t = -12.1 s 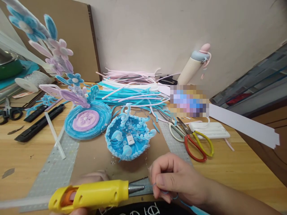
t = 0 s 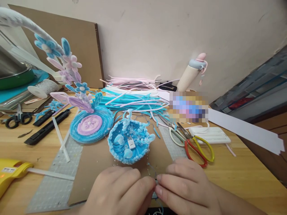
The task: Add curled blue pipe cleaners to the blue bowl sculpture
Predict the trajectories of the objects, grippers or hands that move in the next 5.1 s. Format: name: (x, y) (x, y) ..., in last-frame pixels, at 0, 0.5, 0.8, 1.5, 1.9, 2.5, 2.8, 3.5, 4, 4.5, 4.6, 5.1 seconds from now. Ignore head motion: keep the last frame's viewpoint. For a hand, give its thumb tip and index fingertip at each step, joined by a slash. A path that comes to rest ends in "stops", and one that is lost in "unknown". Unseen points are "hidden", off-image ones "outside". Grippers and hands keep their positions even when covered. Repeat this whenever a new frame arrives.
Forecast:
blue pipe cleaner with thin stem: hidden (205, 153) (183, 151) (148, 147) (145, 140) (143, 138) (142, 135) (141, 136) (142, 139) stops
left hand: (149, 186)/(151, 188) (114, 153)/(119, 155) (114, 169)/(124, 169) (123, 163)/(129, 165) (122, 163)/(128, 167) (121, 167)/(129, 169) (120, 167)/(129, 171) (118, 168)/(129, 171) (121, 166)/(130, 169) (125, 164)/(131, 164) (125, 165)/(130, 165) (125, 164)/(128, 166)
right hand: (164, 201)/(153, 195) (174, 163)/(173, 170) unknown

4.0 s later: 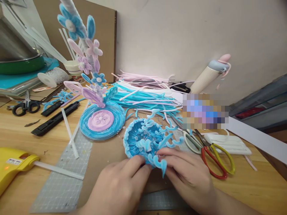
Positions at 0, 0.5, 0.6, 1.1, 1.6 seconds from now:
left hand: (141, 170)/(149, 174) (147, 170)/(150, 169) (147, 170)/(149, 169) (147, 170)/(147, 171) (146, 168)/(147, 169)
right hand: (164, 159)/(157, 163) (162, 161)/(158, 164) (162, 161)/(158, 163) (161, 162)/(156, 163) (161, 165)/(156, 163)

